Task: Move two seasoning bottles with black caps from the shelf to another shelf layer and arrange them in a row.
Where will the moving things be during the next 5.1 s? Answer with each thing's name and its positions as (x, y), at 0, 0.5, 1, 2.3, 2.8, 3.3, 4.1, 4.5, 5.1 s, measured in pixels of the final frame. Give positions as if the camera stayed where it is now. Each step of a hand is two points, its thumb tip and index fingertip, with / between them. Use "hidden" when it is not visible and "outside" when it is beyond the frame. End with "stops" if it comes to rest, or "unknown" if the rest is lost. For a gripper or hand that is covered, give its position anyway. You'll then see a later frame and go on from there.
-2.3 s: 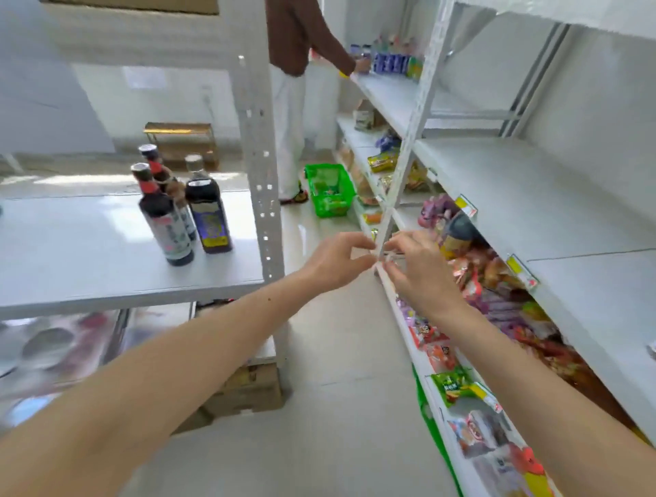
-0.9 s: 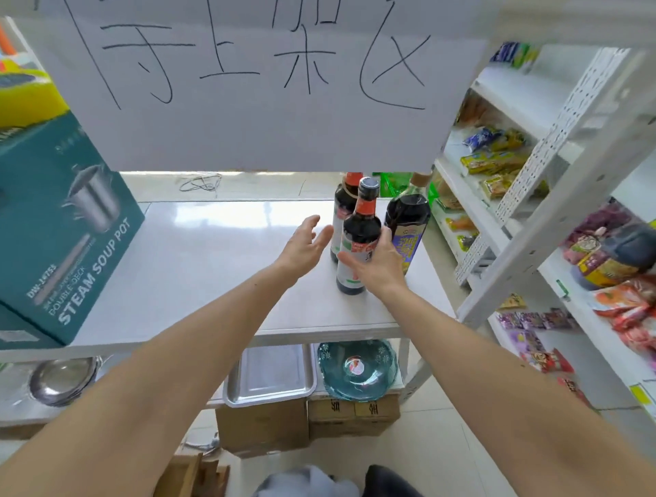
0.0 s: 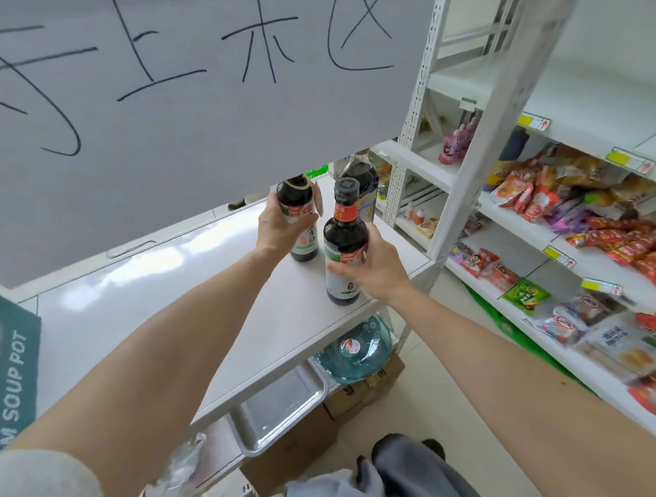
black-capped soy sauce bottle: (345, 248) (388, 256) (581, 289) outside outside outside outside outside outside
black-capped soy sauce bottle with neck tag: (298, 213) (312, 232) (451, 259) outside outside outside outside outside outside
left hand: (316, 217)/(294, 196) (332, 240)/(307, 216) (493, 283)/(465, 248) outside outside outside outside outside outside
right hand: (328, 265)/(347, 235) (364, 273)/(388, 243) (565, 307)/(589, 265) outside outside outside outside outside outside

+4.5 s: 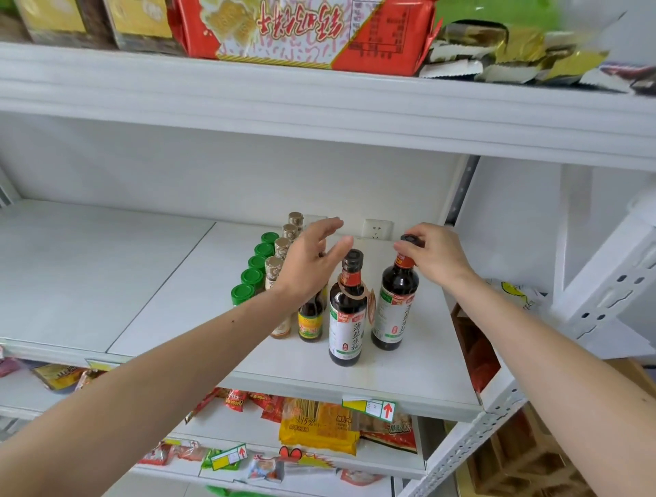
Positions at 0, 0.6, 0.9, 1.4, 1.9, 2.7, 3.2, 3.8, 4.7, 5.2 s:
black-capped soy sauce bottle: (397, 295) (349, 254) (344, 253) (343, 256) (342, 257) (333, 253) (333, 253) (333, 253) (341, 254) (346, 254)
black-capped soy sauce bottle with neck tag: (347, 310) (347, 310) (347, 310) (347, 310) (347, 310) (346, 310) (343, 303) (346, 296) (350, 293) (360, 291)
left hand: (350, 238)/(340, 220) (332, 205)/(330, 202) (334, 207)/(332, 206) (334, 204)/(334, 201) (331, 206)/(330, 203) (334, 212)/(335, 209) (329, 211)/(329, 207) (334, 211)/(334, 206) (363, 227)/(363, 222) (370, 227)/(366, 223)
right hand: (393, 242)/(401, 240) (345, 218)/(356, 219) (339, 221)/(354, 221) (342, 226)/(353, 222) (339, 224)/(356, 227) (331, 268)/(338, 251) (333, 268)/(341, 260) (336, 258)/(349, 254) (343, 256)/(355, 252) (354, 255)/(363, 247)

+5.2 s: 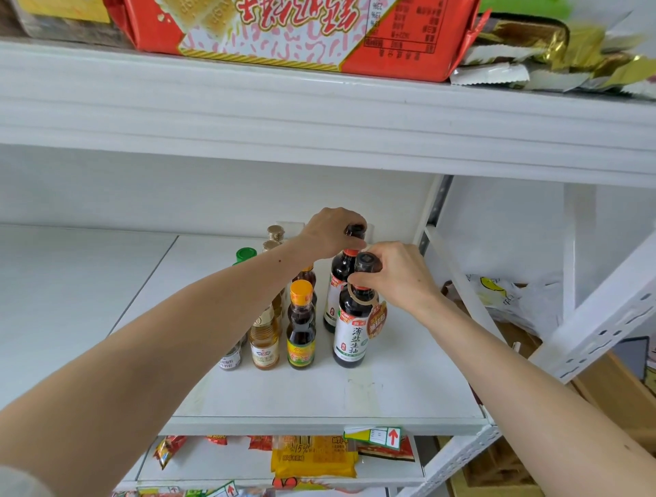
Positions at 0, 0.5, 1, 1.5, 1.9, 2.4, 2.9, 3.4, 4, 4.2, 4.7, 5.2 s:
black-capped soy sauce bottle: (339, 275) (338, 276) (338, 277) (339, 277) (340, 275) (342, 276) (344, 274) (345, 269) (351, 250) stops
left hand: (363, 242)/(358, 237) (360, 239)/(361, 224) (356, 234)/(355, 236) (358, 232)/(361, 223) (340, 215)/(340, 230) (353, 229)/(353, 240) (357, 230)/(354, 241) (353, 227)/(342, 237) (339, 248)/(332, 235) (321, 294)/(316, 278) outside unknown
right hand: (350, 276)/(358, 266) (349, 278)/(357, 264) (350, 279)/(357, 266) (349, 280)/(357, 267) (357, 214)/(362, 226) (350, 229)/(359, 248) (353, 228)/(360, 247) (370, 231)/(370, 247) (396, 259)/(399, 247) (384, 297)/(383, 284) outside unknown

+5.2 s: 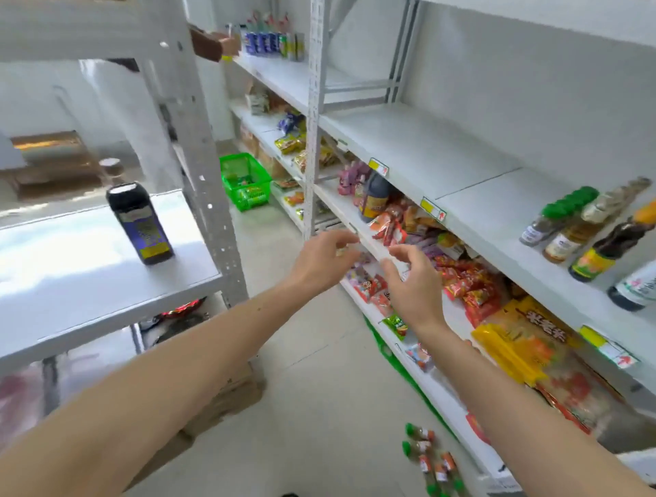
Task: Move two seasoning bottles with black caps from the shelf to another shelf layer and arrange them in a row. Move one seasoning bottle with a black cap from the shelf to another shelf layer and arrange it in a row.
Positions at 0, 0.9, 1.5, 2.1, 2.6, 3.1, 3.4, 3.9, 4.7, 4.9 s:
dark square bottle with blue label and gold cap: (138, 217) (138, 217) (135, 220) (132, 226) (149, 260) (312, 308) (472, 344) outside outside outside
left hand: (357, 251)/(358, 242) (108, 245)/(84, 225) (137, 231)/(128, 221) (134, 241)/(128, 230) (141, 274)/(153, 253) (303, 323)/(318, 300) (460, 356)/(472, 330) outside outside outside
right hand: (385, 259)/(388, 251) (91, 213)/(126, 184) (104, 180)/(113, 170) (99, 183)/(113, 176) (122, 196)/(137, 191) (322, 239)/(334, 235) (513, 275)/(519, 276) outside outside outside

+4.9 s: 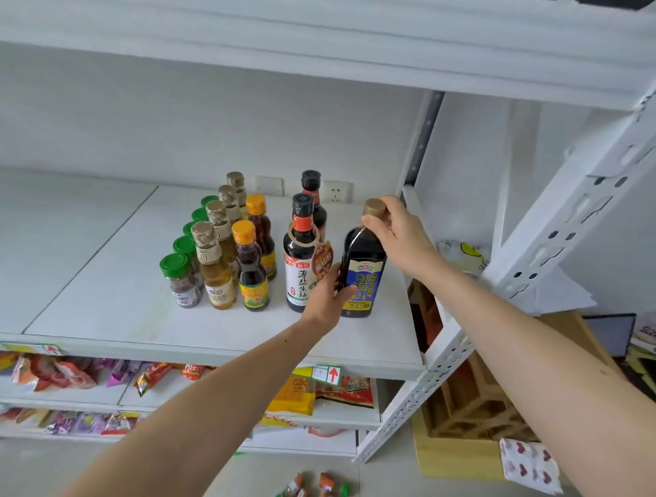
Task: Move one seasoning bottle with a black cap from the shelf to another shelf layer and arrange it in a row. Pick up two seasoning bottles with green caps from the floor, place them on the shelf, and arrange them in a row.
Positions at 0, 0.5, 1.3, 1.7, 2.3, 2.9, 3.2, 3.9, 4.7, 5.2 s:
green-capped spice jar with orange label: (292, 486) (292, 486) (292, 486) (292, 486) (292, 486) (292, 486) (292, 486) (277, 495) (238, 493) (160, 464)
green-capped spice jar with orange label: outside outside outside outside outside outside outside outside outside (208, 494)
left hand: (354, 285)/(347, 266) (353, 288)/(346, 272) (344, 322)/(327, 298) (288, 407)/(291, 380) outside outside/(270, 496) outside/(277, 493) outside (232, 495)/(232, 469) (150, 470)/(160, 435)
right hand: (365, 216)/(371, 209) (367, 220)/(374, 206) (363, 305)/(382, 280) (336, 388)/(347, 373) outside outside outside outside outside outside/(198, 487)

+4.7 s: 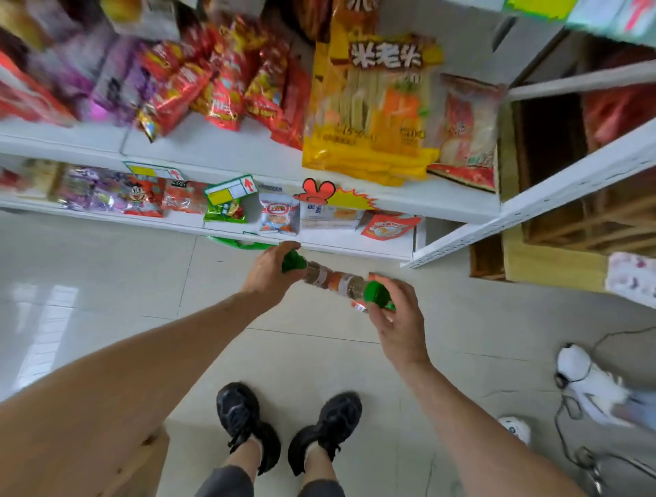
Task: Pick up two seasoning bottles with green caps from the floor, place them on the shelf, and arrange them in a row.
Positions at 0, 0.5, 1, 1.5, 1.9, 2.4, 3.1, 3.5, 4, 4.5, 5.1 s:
green-capped spice jar with orange label: (308, 271) (194, 176) hidden outside outside outside stops
green-capped spice jar with orange label: (359, 289) (312, 240) hidden hidden outside outside outside outside outside outside outside
left hand: (304, 270)/(298, 245) (186, 159)/(193, 99) unknown
right hand: (371, 305)/(373, 279) (347, 273)/(326, 200) unknown

